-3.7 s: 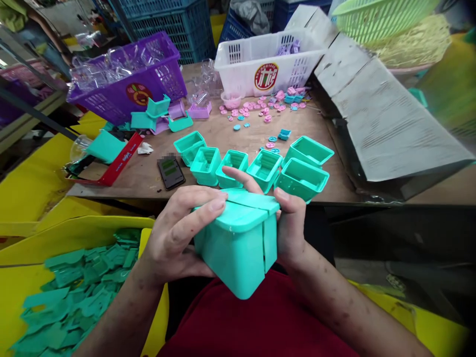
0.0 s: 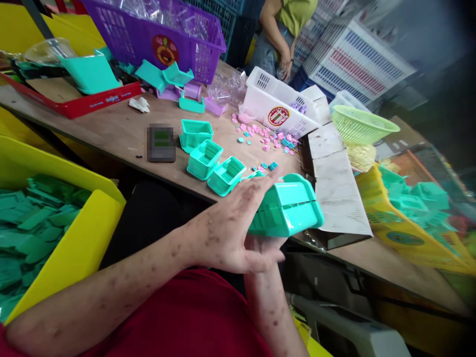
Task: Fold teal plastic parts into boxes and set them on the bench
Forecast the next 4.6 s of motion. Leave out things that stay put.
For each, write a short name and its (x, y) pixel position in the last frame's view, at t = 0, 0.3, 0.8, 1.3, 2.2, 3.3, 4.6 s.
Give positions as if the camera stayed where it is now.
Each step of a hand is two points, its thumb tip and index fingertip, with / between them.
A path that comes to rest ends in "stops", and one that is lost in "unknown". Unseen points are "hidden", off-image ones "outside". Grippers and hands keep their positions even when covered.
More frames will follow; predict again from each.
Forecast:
teal plastic box made of two halves: (286, 207) (264, 196) (251, 226) (259, 234) (258, 231) stops
left hand: (279, 243)/(292, 175) (280, 237)/(267, 171) (273, 267)/(263, 200) (276, 265)/(278, 204) (261, 269)/(261, 198) (274, 285)/(258, 205) (258, 272)/(257, 204)

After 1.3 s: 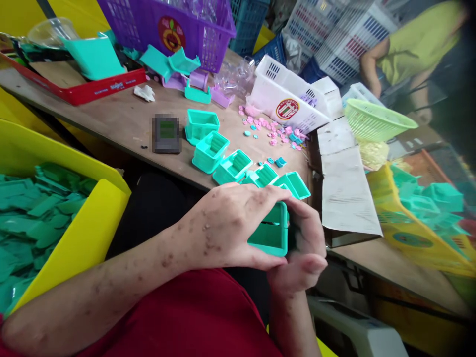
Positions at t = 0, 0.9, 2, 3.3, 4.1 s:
teal plastic box made of two halves: (268, 229) (268, 225) (270, 223) (269, 224) (260, 235)
left hand: (285, 261)/(289, 199) (269, 264)/(272, 192) (285, 281)/(268, 199) (266, 267)/(266, 198) unknown

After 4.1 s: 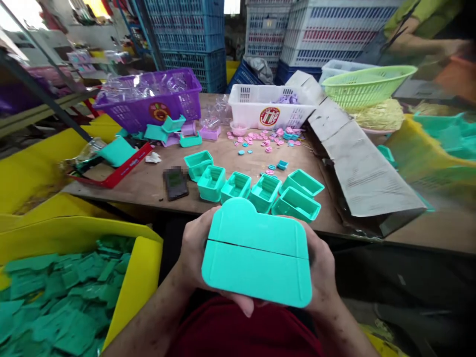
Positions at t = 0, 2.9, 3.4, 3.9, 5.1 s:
teal plastic box made of two halves: (257, 253) (268, 252) (261, 270) (256, 229) (258, 245)
right hand: (253, 261)/(264, 230) (259, 256)/(278, 219) unknown

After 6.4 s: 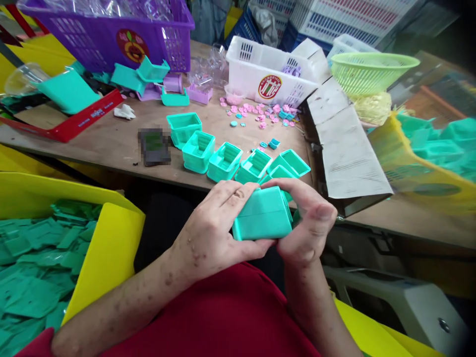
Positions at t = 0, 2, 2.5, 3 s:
teal plastic box made of two halves: (263, 213) (232, 195) (266, 271) hidden
left hand: (268, 236)/(264, 191) (203, 196)/(210, 180) (200, 227)/(242, 187) unknown
right hand: (318, 206)/(261, 191) (216, 217)/(225, 184) (227, 254)/(239, 200) unknown

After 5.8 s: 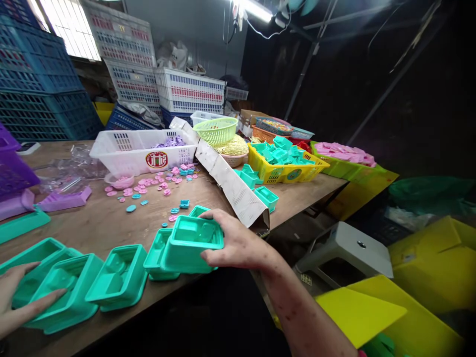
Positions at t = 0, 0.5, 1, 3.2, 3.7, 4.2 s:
teal plastic box made of two halves: (193, 245) (291, 195) (285, 194) stops
teal plastic box: (160, 254) (160, 254) (160, 254) hidden hidden (311, 196)
teal plastic box: (204, 251) (204, 251) (204, 251) hidden hidden (299, 190)
right hand: (200, 260)/(197, 217) (281, 188)/(290, 189) (207, 230)/(209, 201) unknown

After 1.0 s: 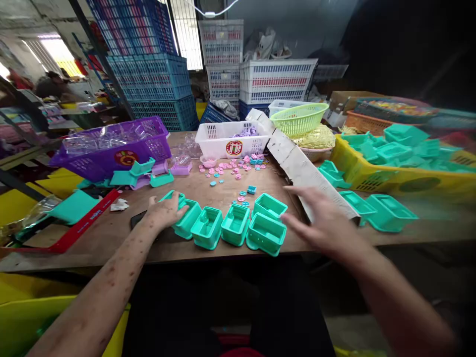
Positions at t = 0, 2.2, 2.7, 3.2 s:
teal plastic box: (236, 224) hidden hidden (455, 226)
teal plastic box: (266, 234) hidden hidden (427, 211)
left hand: (186, 204)/(178, 197) (201, 214)/(190, 196) (200, 220)/(194, 198) (208, 228)/(210, 199)

